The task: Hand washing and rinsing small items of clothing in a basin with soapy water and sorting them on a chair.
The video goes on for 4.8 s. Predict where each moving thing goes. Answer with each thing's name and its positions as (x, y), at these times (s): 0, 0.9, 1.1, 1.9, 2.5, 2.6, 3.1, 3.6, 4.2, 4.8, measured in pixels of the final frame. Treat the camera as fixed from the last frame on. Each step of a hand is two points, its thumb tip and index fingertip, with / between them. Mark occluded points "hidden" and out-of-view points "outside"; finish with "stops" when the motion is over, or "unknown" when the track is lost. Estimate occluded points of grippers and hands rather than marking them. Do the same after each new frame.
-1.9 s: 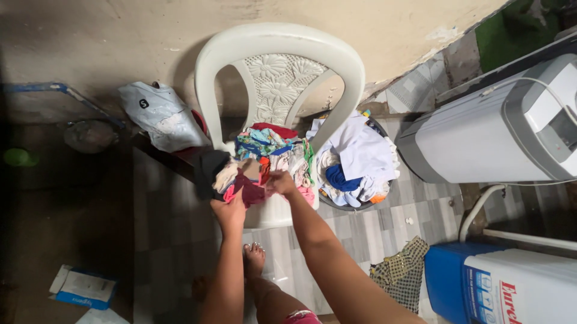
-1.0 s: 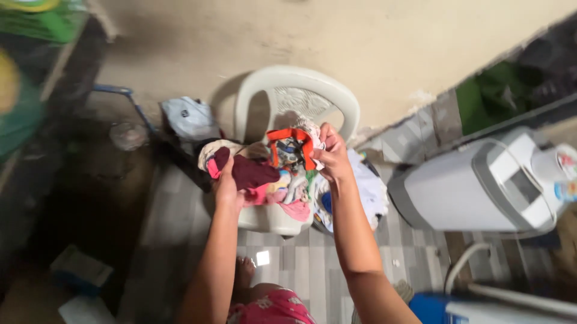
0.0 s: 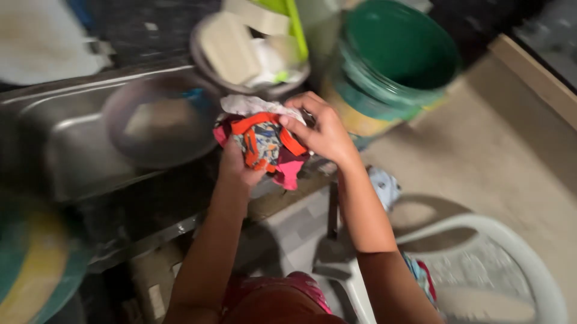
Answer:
small white garment: (257, 105) (148, 61) (151, 97) (171, 136) (155, 45) stops
patterned underwear with orange trim: (265, 141) (70, 100) (62, 92) (52, 42) (84, 59) (91, 56) (102, 28) (156, 85) (158, 51) (158, 51)
maroon underwear: (290, 157) (106, 102) (100, 95) (100, 56) (124, 69) (131, 74) (91, 112) (64, 109) (100, 100) (148, 59)
bright pink underwear: (288, 174) (118, 102) (118, 95) (109, 51) (137, 73) (146, 78) (131, 105) (110, 99) (145, 93) (110, 88)
beige underwear with dark trim: hidden hidden hidden hidden hidden hidden hidden (25, 101) (45, 105) (62, 109)
left hand: (242, 119)/(263, 113) (26, 115)/(43, 94) (23, 111)/(33, 92) (11, 70)/(28, 48) (52, 80)/(65, 64) (62, 84)/(74, 68) (47, 119)/(62, 106) (12, 123)/(27, 105) (52, 104)/(85, 89) (81, 111)/(76, 104)
right hand: (283, 120)/(289, 108) (137, 59)/(141, 58) (140, 87)/(136, 79) (189, 150)/(187, 149) (112, 41)/(99, 24) (93, 53)/(84, 40) (95, 29)/(95, 29) (136, 86)/(130, 85) (118, 104)/(103, 86) (137, 46)/(137, 34)

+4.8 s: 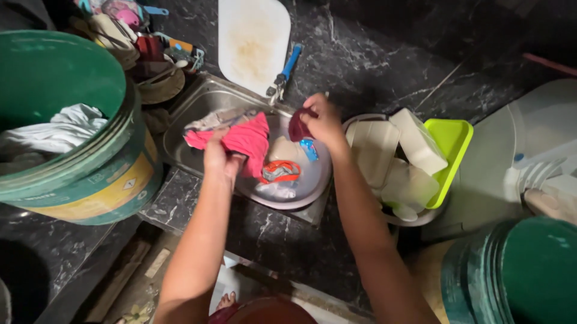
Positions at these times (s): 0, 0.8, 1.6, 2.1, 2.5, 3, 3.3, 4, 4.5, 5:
maroon underwear: (300, 124) (301, 177) (301, 177) (301, 177) (301, 177) (301, 177) hidden hidden hidden hidden
bright pink underwear: (245, 140) (252, 144) (289, 137) (294, 139) stops
beige underwear with dark trim: (219, 119) (233, 118) (216, 129) (220, 128) (251, 124) (299, 145) (298, 166) hidden hidden hidden
black garment: hidden (211, 145) (236, 150) (236, 153) (247, 143) (254, 136) (263, 162) (257, 162) (260, 163) (265, 169)
left hand: (228, 128)/(230, 121) (231, 122)/(243, 121) (213, 129)/(227, 126) (218, 139)/(226, 133) (252, 139)/(242, 126) (253, 141)/(252, 132) (260, 160)/(259, 159) (275, 196)/(264, 145) (267, 175)/(264, 153) (265, 185)/(264, 175)
right hand: (302, 111)/(309, 104) (258, 139)/(262, 132) (308, 88)/(313, 89) (290, 109)/(291, 101) (276, 118)/(281, 116) (299, 145)/(308, 142) (285, 161)/(292, 151) (266, 174)/(279, 144) (271, 177)/(285, 163) (276, 181)/(286, 167)

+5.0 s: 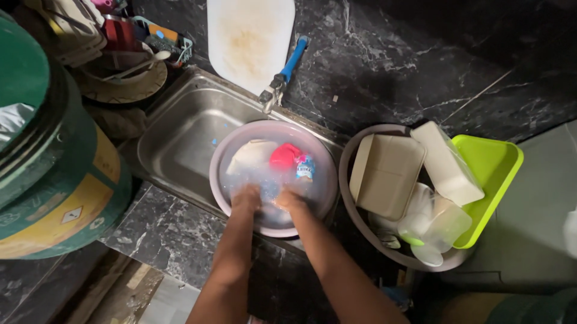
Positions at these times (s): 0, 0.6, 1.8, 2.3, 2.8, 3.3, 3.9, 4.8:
black garment: (257, 187) (262, 197) (267, 210) hidden hidden hidden hidden (283, 189)
left hand: (257, 204)/(256, 191) (252, 199)/(257, 163) (259, 203)/(259, 190) (258, 204)/(255, 202) (257, 210)/(256, 208) (259, 205)/(258, 203) (274, 201)/(270, 187) (282, 128)/(293, 148)
right hand: (270, 197)/(282, 181) (271, 187)/(278, 175) (260, 180)/(260, 162) (242, 175)/(252, 161) (250, 184)/(257, 180) (296, 195)/(285, 181) (293, 188)/(290, 187) (275, 167)/(279, 142)

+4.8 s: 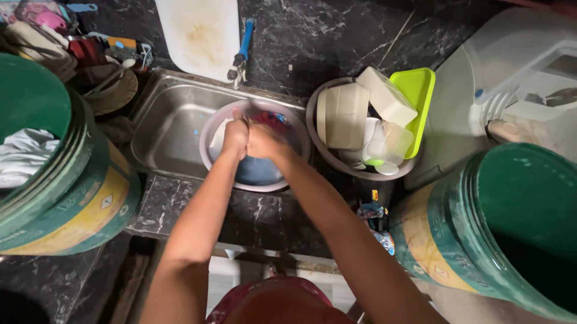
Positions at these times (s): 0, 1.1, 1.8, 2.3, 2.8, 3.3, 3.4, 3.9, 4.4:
left hand: (236, 110)/(252, 127) (270, 159)/(256, 126) (366, 252)/(364, 250) outside outside outside outside outside outside
right hand: (240, 147)/(237, 123) (267, 153)/(270, 139) (365, 274)/(373, 264) outside outside outside outside outside outside

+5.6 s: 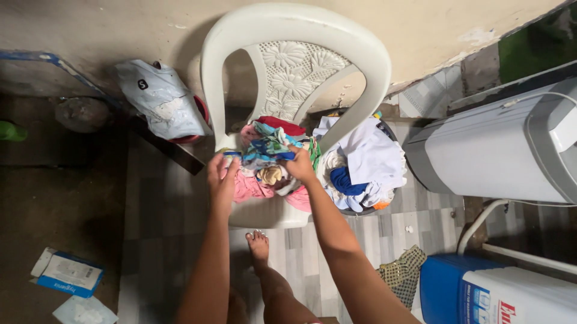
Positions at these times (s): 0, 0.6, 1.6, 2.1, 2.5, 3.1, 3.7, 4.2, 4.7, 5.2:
bundle of blue patterned clothes: (269, 155) (274, 162) (276, 156) (282, 151) (282, 134) outside outside outside outside outside
left hand: (235, 161)/(224, 154) (255, 147)/(272, 143) (255, 147)/(263, 145) (256, 141)/(268, 141) (245, 119)/(270, 119) outside unknown
right hand: (278, 160)/(281, 156) (276, 174)/(277, 156) (283, 162)/(285, 149) (289, 155)/(291, 141) (295, 137)/(294, 118) outside unknown

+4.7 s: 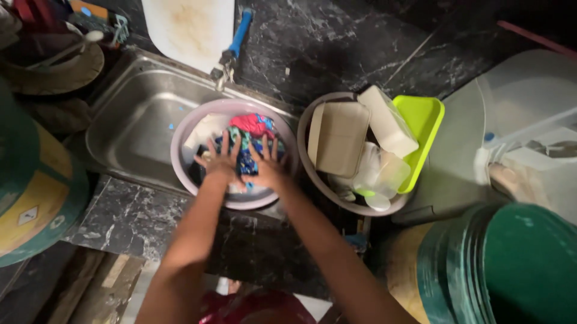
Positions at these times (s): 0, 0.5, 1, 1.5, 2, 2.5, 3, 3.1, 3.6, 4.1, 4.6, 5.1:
bundle of blue patterned clothes: (243, 156) (248, 157) (245, 168) (247, 161) (247, 170) (247, 171) (249, 167) (251, 167) (254, 153) (262, 150) (263, 155) (263, 155)
left hand: (245, 190)/(239, 135) (240, 185)/(234, 147) (234, 185)/(233, 181) (263, 181)/(234, 149) (243, 178)/(242, 157) (254, 189)/(246, 180) (240, 156)/(243, 152) (247, 157)/(248, 154) (247, 186)/(240, 156) (236, 168)/(238, 167) (257, 182)/(255, 163) (335, 318)/(335, 307)
right hand: (244, 181)/(250, 141) (241, 186)/(248, 150) (249, 188)/(260, 183) (262, 166)/(255, 153) (261, 181)/(261, 177) (261, 175)/(258, 154) (273, 159)/(261, 153) (272, 164)/(260, 158) (256, 173)/(262, 162) (275, 165)/(276, 167) (263, 181)/(275, 164) outside

